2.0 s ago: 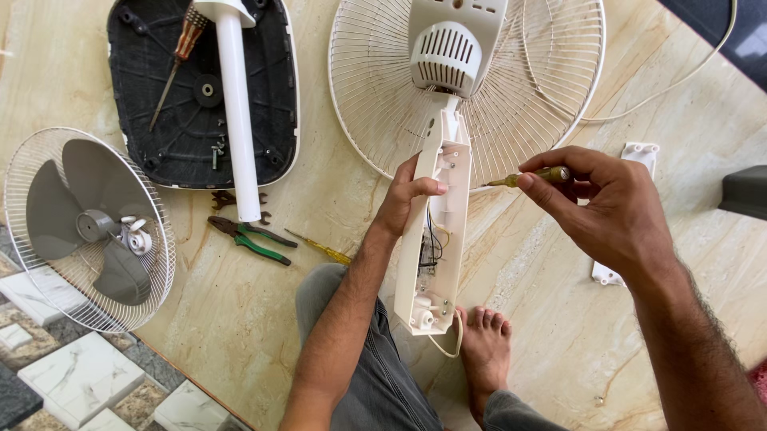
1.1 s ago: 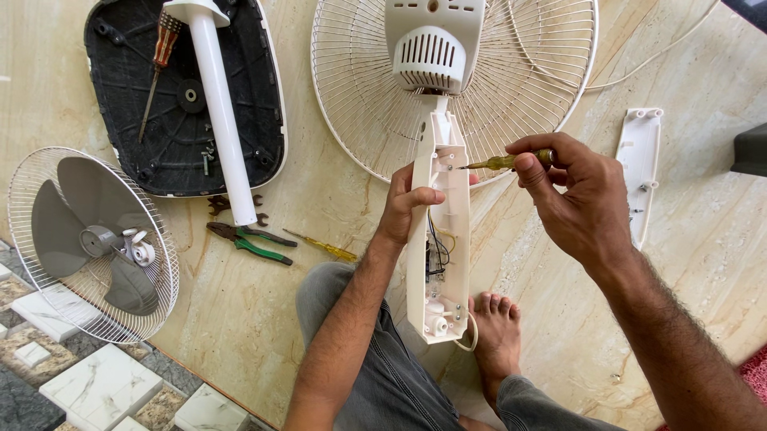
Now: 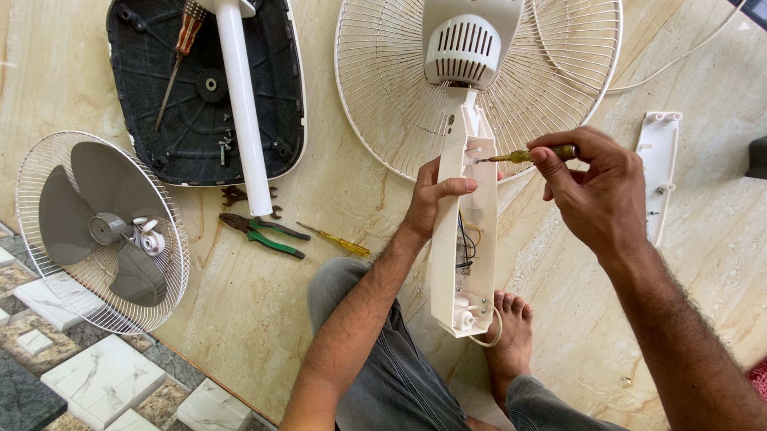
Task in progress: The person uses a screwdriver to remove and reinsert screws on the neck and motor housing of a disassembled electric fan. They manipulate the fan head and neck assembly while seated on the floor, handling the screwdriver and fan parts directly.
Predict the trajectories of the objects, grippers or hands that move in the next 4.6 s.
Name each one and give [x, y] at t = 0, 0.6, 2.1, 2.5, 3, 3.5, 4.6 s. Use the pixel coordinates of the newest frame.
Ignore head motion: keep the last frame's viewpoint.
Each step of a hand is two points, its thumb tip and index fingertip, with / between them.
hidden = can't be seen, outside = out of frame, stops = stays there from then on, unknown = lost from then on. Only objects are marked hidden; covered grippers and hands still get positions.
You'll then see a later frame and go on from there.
left hand: [469, 186]/[487, 162] [473, 185]/[480, 160] [484, 190]/[480, 158] [474, 188]/[479, 154] [475, 190]/[478, 158] [469, 189]/[475, 157] [462, 174]/[473, 157]
right hand: [535, 154]/[533, 148] [549, 143]/[543, 149] [550, 141]/[538, 149] [556, 138]/[542, 149] [553, 146]/[537, 157] [535, 157]/[531, 158] [510, 150]/[521, 137]

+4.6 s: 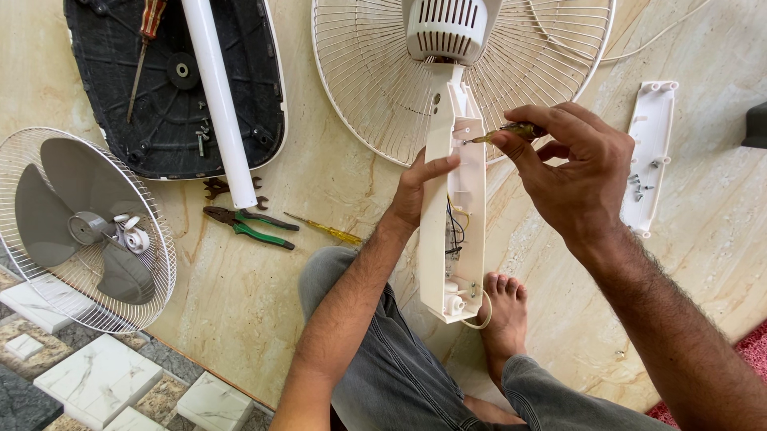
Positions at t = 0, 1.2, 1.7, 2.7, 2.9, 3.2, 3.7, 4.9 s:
yellow-handled tester screwdriver: [503, 134] [501, 130] [512, 130] [519, 220] [520, 221] [526, 216] hidden hidden
left hand: [451, 159]/[462, 141] [416, 132]/[455, 130] [426, 135]/[463, 138] [481, 157]/[432, 102] [483, 157]/[438, 104] [483, 158]/[444, 110] [499, 161]/[456, 113] [476, 181]/[441, 111]
right hand: [499, 134]/[511, 119] [483, 130]/[514, 133] [537, 110]/[538, 115] [512, 201]/[525, 197] [515, 202]/[524, 199] [520, 202]/[530, 203] [517, 187]/[531, 201] [520, 204]/[534, 208]

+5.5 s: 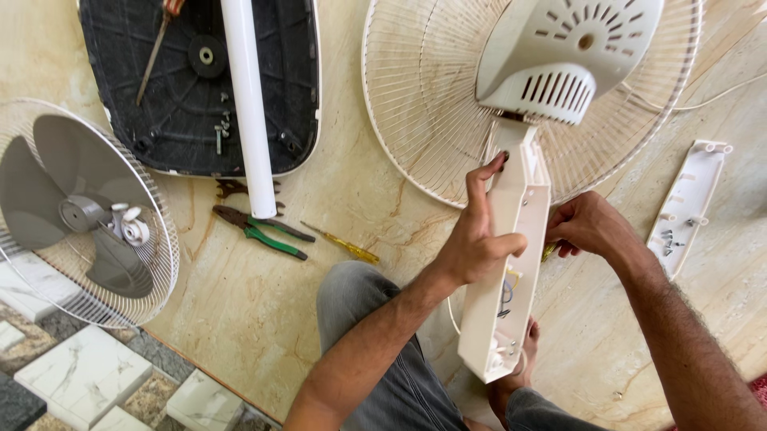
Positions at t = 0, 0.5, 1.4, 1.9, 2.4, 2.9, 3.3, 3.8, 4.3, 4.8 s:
white fan head with rear grille and neck: [515, 132] [506, 140] [492, 171] [498, 177] [502, 170] [503, 164] [507, 166] [514, 160] [524, 117] [516, 120]
yellow-handled tester screwdriver: [550, 249] [543, 255] [549, 267] [549, 265] [546, 265] [545, 268] [546, 267] [550, 268] [559, 263] [560, 259]
left hand: [521, 243]/[499, 155] [461, 239]/[477, 151] [465, 259]/[463, 159] [487, 257]/[466, 169] [478, 249]/[473, 164] [486, 238]/[471, 163] [504, 244]/[481, 157] [505, 239]/[483, 158] [501, 221]/[496, 144] [505, 216]/[496, 140]
right hand: [546, 233]/[548, 235] [541, 237]/[550, 240] [545, 247]/[558, 248] [544, 251]/[553, 247] [538, 251]/[549, 250] [538, 253]/[548, 247] [539, 254]/[552, 249] [542, 254]/[555, 249] [551, 250]/[565, 248] [549, 245]/[564, 243]

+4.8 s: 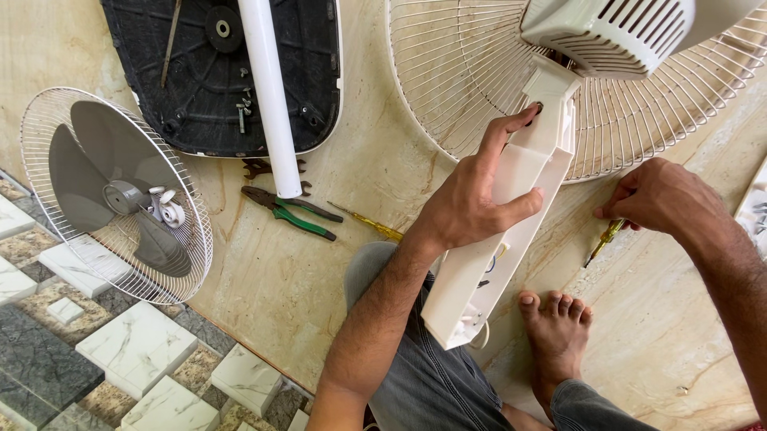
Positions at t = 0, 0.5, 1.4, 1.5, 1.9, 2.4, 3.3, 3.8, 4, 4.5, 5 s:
white fan head with rear grille and neck: [554, 81] [548, 82] [563, 50] [559, 42] [557, 45] [559, 46] [561, 44] [563, 49] [565, 47] [568, 61] [560, 82]
yellow-handled tester screwdriver: [611, 232] [612, 232] [612, 231] [612, 235] [602, 234] [604, 234] [607, 231] [608, 230] [606, 226] [598, 218] [647, 177]
left hand: [539, 197]/[528, 107] [539, 197]/[525, 108] [548, 181]/[534, 94] [539, 172]/[531, 88] [542, 166]/[530, 87] [552, 177]/[541, 93] [560, 180]/[544, 95] [557, 180]/[544, 98] [552, 185]/[536, 97] [530, 185]/[525, 82] [531, 196]/[514, 99]
right hand: [597, 217]/[617, 214] [600, 217]/[620, 215] [605, 214]/[625, 218] [608, 224]/[636, 225] [608, 230]/[622, 223] [610, 229]/[625, 221] [613, 225]/[626, 218] [614, 222]/[626, 216] [610, 222]/[623, 213] [598, 211]/[609, 203] [669, 164]/[660, 174]

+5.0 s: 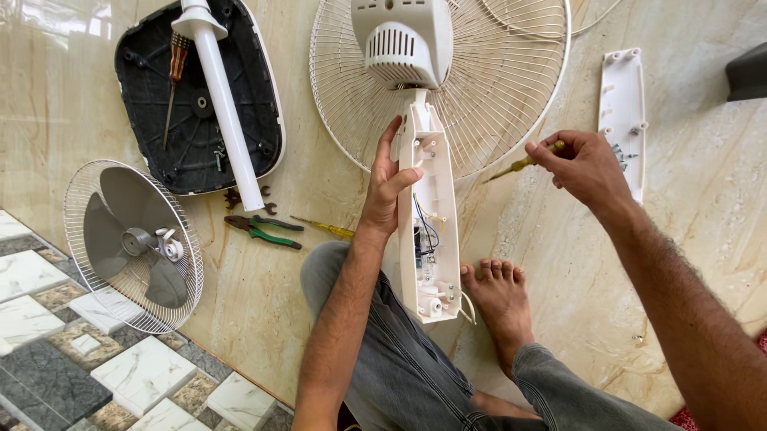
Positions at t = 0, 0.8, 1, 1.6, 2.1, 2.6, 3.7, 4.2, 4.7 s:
white fan head with rear grille and neck: [417, 98] [421, 89] [422, 89] [425, 80] [404, 102] [385, 129] [402, 120] [408, 117] [410, 108]
yellow-handled tester screwdriver: [524, 163] [570, 98] [624, 64] [673, 16] outside [508, 34] [623, 30] [651, 23] [664, 12]
left hand: [415, 176]/[400, 118] [419, 201]/[417, 136] [417, 200]/[417, 134] [407, 209]/[415, 128] [414, 173]/[447, 161] [437, 176]/[428, 150] [441, 176]/[417, 127] [446, 172]/[416, 125] [447, 169]/[416, 115]
right hand: [530, 148]/[535, 160] [573, 100]/[551, 109] [619, 56]/[598, 82] [640, 10]/[636, 16] outside/[594, 4] [433, 44]/[468, 68] [578, 25]/[595, 40] [611, 19]/[597, 37] [628, 13]/[605, 34]

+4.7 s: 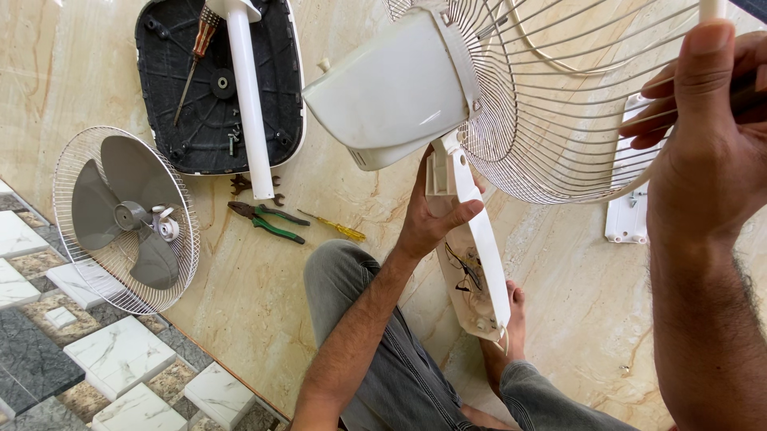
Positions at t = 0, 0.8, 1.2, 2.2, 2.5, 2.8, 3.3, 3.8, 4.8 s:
white fan head with rear grille and neck: [451, 141] [454, 138] [460, 136] [460, 137] [461, 139] [462, 149] [457, 162] [455, 171] [453, 173]
yellow-handled tester screwdriver: [745, 91] hidden hidden hidden hidden hidden [688, 143] [657, 156] [636, 137]
left hand: [478, 206]/[450, 145] [491, 203]/[447, 138] [484, 201]/[451, 136] [482, 203]/[453, 139] [482, 204]/[455, 140] [490, 210]/[457, 144] [485, 223]/[440, 157] [480, 236]/[436, 167] [473, 230]/[434, 183]
right hand: [709, 87]/[673, 100] [739, 97]/[679, 126] [756, 112]/[697, 122] [757, 120]/[701, 124] [733, 124]/[694, 130] [729, 116]/[697, 133] [713, 105]/[684, 136] [634, 138]/[627, 160] [611, 133]/[604, 150]

